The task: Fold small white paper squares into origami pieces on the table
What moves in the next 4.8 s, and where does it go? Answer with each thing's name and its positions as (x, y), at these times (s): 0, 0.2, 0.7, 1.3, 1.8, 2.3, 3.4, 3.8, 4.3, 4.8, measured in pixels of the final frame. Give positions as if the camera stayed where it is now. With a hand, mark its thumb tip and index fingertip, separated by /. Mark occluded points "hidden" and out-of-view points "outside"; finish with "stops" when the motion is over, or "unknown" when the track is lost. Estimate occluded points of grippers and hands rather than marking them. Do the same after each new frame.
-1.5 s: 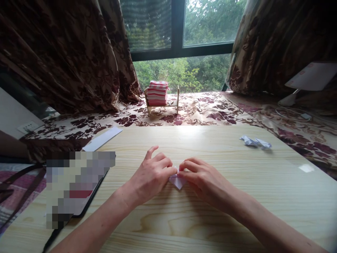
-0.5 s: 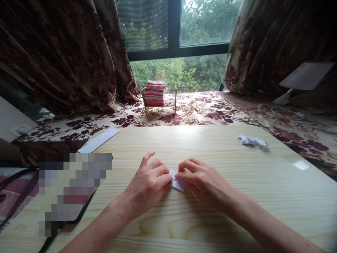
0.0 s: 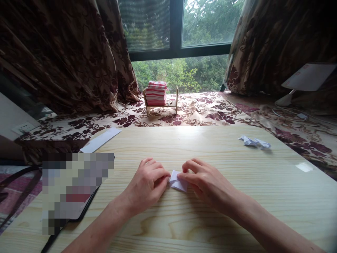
folded white origami paper: (178, 181) (177, 181) (180, 182) (182, 183) (181, 174) (178, 171) (180, 174) (180, 173) (183, 171) (183, 171)
left hand: (167, 177)/(172, 181) (165, 177)/(171, 179) (174, 181)/(173, 185) (175, 183)/(175, 184) (178, 168)/(180, 165) (179, 165)/(185, 170) (181, 170)/(187, 179) (185, 170)/(186, 180) (183, 166)/(187, 173) (185, 167)/(186, 173)
right hand: (191, 180)/(179, 183) (191, 179)/(179, 183) (191, 180)/(181, 185) (186, 178)/(181, 170) (189, 169)/(188, 174) (189, 168)/(184, 167) (188, 170)/(185, 175) (188, 171)/(184, 176) (185, 171)/(185, 174) (186, 170)/(187, 175)

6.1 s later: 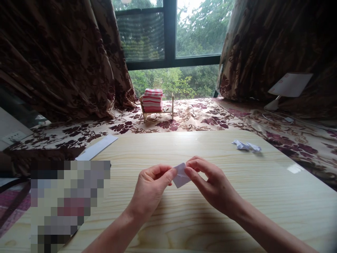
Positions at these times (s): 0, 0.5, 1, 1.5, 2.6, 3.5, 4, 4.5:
folded white origami paper: (181, 176) (180, 180) (182, 184) (178, 181) (177, 188) (184, 179) (185, 190) (182, 191)
left hand: (178, 170)/(178, 176) (180, 174)/(183, 174) (180, 175)/(184, 178) (177, 170)/(175, 173) (178, 177)/(180, 185) (180, 179)/(188, 180) (182, 182)/(186, 194) (178, 181)/(180, 196)
right hand: (187, 168)/(186, 177) (184, 174)/(185, 182) (185, 176)/(188, 188) (183, 177)/(187, 186) (182, 185)/(188, 197) (187, 173)/(187, 180) (185, 178)/(190, 189) (184, 176)/(188, 186)

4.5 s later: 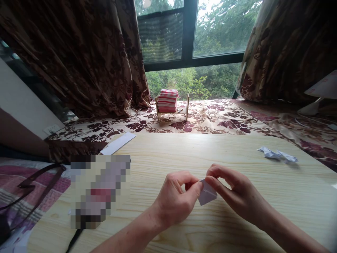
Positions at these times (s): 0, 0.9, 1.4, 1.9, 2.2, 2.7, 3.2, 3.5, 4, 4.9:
folded white origami paper: (206, 193) (209, 186) (206, 181) (205, 183) (201, 186) (205, 187) (206, 185) (212, 189) (204, 180) (201, 178)
left hand: (202, 182)/(204, 198) (205, 179)/(208, 192) (202, 175)/(199, 190) (203, 177)/(206, 184) (198, 183)/(203, 193) (204, 183)/(205, 195) (200, 177)/(206, 186) (203, 180)/(206, 191) (206, 177)/(210, 185) (206, 183)/(208, 190)
right hand: (208, 177)/(211, 188) (213, 167)/(219, 187) (211, 173)/(216, 189) (212, 179)/(213, 185) (210, 181)/(211, 186) (211, 180)/(212, 187) (212, 178)/(212, 183) (215, 170)/(219, 187) (209, 173)/(211, 184) (207, 180)/(213, 194)

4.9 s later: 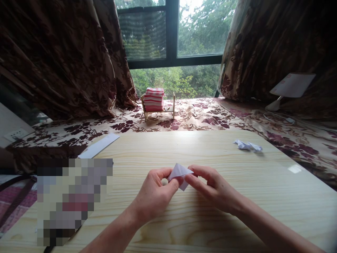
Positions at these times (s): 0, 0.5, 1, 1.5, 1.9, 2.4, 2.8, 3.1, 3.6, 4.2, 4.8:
folded white origami paper: (181, 175) (182, 179) (183, 181) (182, 177) (187, 185) (183, 184) (185, 173) (186, 166) (184, 172) (190, 183) (189, 178)
left hand: (184, 179)/(187, 185) (186, 177)/(187, 185) (182, 176)/(177, 190) (182, 171)/(183, 185) (185, 180)/(185, 193) (186, 179)/(180, 191) (185, 167)/(179, 180) (191, 166)/(187, 176) (182, 166)/(182, 179) (183, 177)/(184, 188) (184, 171)/(184, 186)
right hand: (185, 176)/(191, 188) (184, 175)/(194, 189) (186, 176)/(197, 191) (186, 171)/(197, 187) (185, 170)/(190, 182) (188, 173)/(191, 185) (191, 164)/(195, 179) (193, 161)/(197, 175) (191, 169)/(195, 182) (194, 177)/(193, 182) (195, 168)/(200, 184)

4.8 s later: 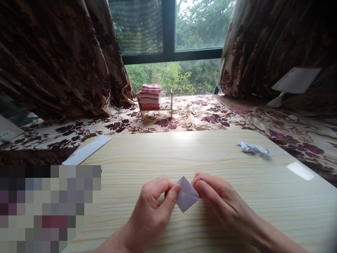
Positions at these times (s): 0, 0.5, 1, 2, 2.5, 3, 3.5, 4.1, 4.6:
folded white origami paper: (186, 195) (190, 191) (185, 193) (187, 201) (189, 195) (179, 184) (179, 189) (180, 190) (182, 192)
left hand: (180, 187)/(180, 205) (176, 183)/(173, 207) (179, 184)/(173, 205) (185, 191)/(188, 204) (181, 186)/(179, 205) (175, 179)/(176, 197) (178, 180)/(181, 196) (181, 182)/(181, 200) (184, 186)/(187, 201)
right hand: (193, 183)/(200, 202) (195, 183)/(201, 203) (193, 178)/(202, 200) (189, 185)/(196, 205) (192, 180)/(193, 195) (196, 182)/(192, 179) (195, 191)/(186, 188) (194, 191)/(186, 192) (193, 189)/(188, 192)

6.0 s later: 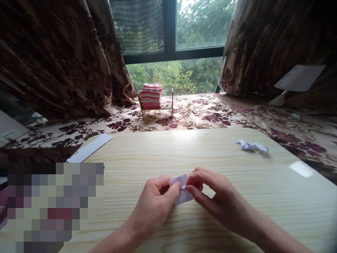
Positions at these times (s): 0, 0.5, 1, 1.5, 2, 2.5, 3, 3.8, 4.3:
folded white origami paper: (181, 190) (182, 191) (182, 190) (181, 189) (183, 193) (177, 181) (181, 191) stops
left hand: (184, 183)/(185, 198) (184, 185)/(185, 201) (185, 190)/(185, 200) (184, 188)/(184, 200) (185, 193)/(183, 206) (186, 187)/(189, 197) (186, 198)/(190, 206) (187, 201)/(191, 208) (187, 198)/(193, 205)
right hand: (190, 187)/(192, 194) (190, 187)/(192, 196) (190, 189)/(191, 195) (191, 187)/(195, 195) (190, 187)/(199, 201) (187, 182)/(190, 190) (191, 187)/(191, 190) (190, 192)/(184, 187) (191, 192)/(189, 192)

